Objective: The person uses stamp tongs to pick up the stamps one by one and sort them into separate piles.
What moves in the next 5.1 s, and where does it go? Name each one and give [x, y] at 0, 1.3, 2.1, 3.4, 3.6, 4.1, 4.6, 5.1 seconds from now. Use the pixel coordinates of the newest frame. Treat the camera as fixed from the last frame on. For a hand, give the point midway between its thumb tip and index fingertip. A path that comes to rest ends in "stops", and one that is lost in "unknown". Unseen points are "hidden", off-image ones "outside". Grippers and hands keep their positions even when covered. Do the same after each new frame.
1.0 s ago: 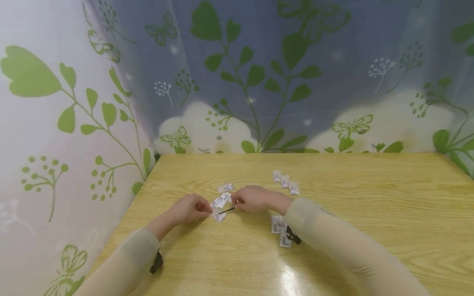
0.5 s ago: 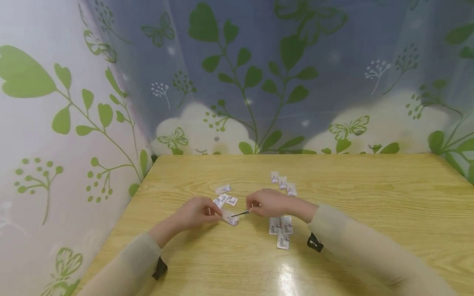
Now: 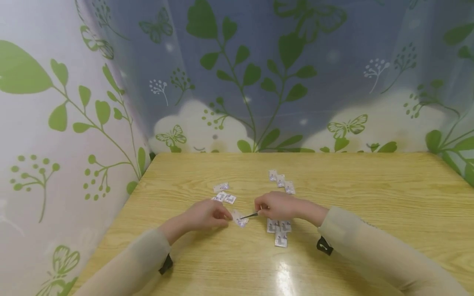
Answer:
metal stamp tongs: [251, 215] [250, 214] [264, 198] [307, 168] [303, 168] [302, 169] [304, 169] [300, 164]
small pale pinkish stamp packet: [240, 219] [236, 225] [248, 209] [292, 177] [289, 177] stops
left hand: [231, 218] [233, 220] [220, 189] stops
right hand: [258, 211] [256, 210] [271, 197] [309, 166] [305, 166] [303, 168] [306, 167] [302, 163]

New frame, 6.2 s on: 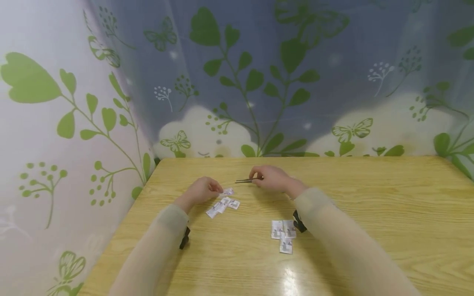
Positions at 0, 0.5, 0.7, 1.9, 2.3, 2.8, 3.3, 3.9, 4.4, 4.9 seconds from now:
metal stamp tongs: [247, 180] [241, 186] [240, 186] [239, 187] [254, 181] [268, 194] [270, 206] [264, 211] [270, 199] [265, 200]
small pale pinkish stamp packet: [227, 192] [227, 192] [226, 193] [227, 193] [238, 186] [253, 200] [254, 204] [253, 207] stops
left hand: [222, 191] [222, 191] [221, 191] [222, 191] [231, 192] [247, 201] [248, 203] stops
right hand: [251, 179] [245, 183] [245, 184] [245, 184] [258, 180] [272, 192] [274, 202] [270, 206] [273, 197] [270, 197]

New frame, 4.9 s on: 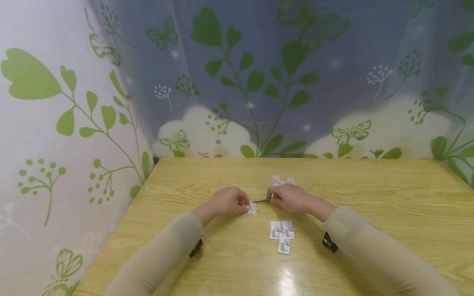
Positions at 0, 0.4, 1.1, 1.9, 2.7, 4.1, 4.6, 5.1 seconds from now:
metal stamp tongs: [264, 201] [264, 200] [290, 178] [291, 184] [295, 183] [247, 200] stops
small pale pinkish stamp packet: [252, 208] [253, 209] [274, 185] stops
left hand: [248, 205] [249, 203] [230, 197] stops
right hand: [269, 198] [270, 197] [293, 178] [294, 182] [297, 183] [252, 197] stops

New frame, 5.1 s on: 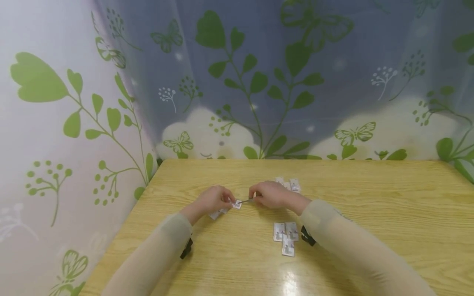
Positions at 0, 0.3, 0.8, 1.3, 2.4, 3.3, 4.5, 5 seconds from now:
metal stamp tongs: [248, 199] [249, 199] [262, 199] [267, 211] [263, 212] [264, 208] [311, 216] [318, 239]
white printed stamp packet: [236, 205] [238, 203] [247, 202] [253, 213] [250, 217] [251, 217] [294, 226] [300, 249]
left hand: [234, 202] [234, 202] [239, 202] [246, 213] [248, 214] [249, 211] [224, 204] [224, 205]
right hand: [252, 198] [253, 197] [266, 196] [272, 207] [268, 209] [270, 203] [314, 212] [320, 233]

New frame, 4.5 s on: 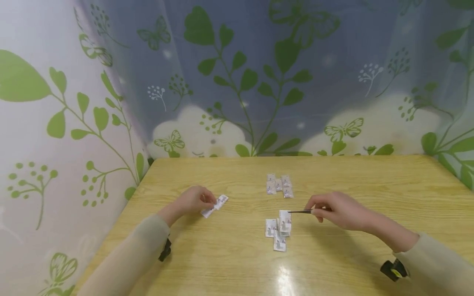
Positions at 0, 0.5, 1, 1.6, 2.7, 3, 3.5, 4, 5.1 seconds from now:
metal stamp tongs: [301, 211] [308, 234] [307, 232] [299, 202] [240, 198] [236, 198] [233, 196] [232, 195] [254, 212]
white printed stamp packet: [285, 222] [292, 244] stops
white printed stamp packet: [221, 201] [221, 201] [221, 201] [221, 201] [221, 201] [221, 201] [221, 202] [221, 202] [241, 212]
left hand: [216, 202] [217, 203] [216, 203] [216, 203] [217, 203] [217, 203] [216, 203] [218, 202] [234, 211]
right hand: [304, 208] [310, 228] [308, 226] [301, 199] [246, 194] [241, 194] [239, 193] [238, 191] [259, 207]

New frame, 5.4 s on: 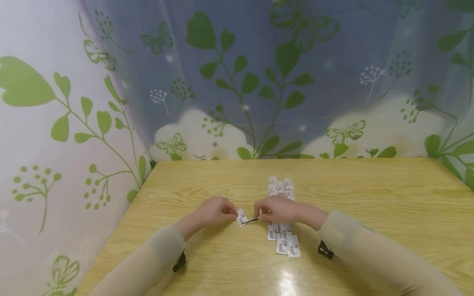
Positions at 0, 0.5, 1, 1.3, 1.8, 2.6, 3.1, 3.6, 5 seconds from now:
metal stamp tongs: [251, 220] [251, 217] [251, 209] [252, 209] [256, 207] [305, 211] [310, 217] [311, 220] [251, 193]
white printed stamp packet: [241, 218] [240, 218] [241, 219] [241, 219] [244, 217] [290, 221] [295, 227] stops
left hand: [237, 213] [238, 214] [238, 215] [238, 215] [232, 205] [211, 211] stops
right hand: [257, 215] [257, 213] [256, 205] [256, 205] [261, 203] [309, 208] [313, 214] [313, 216] [254, 191]

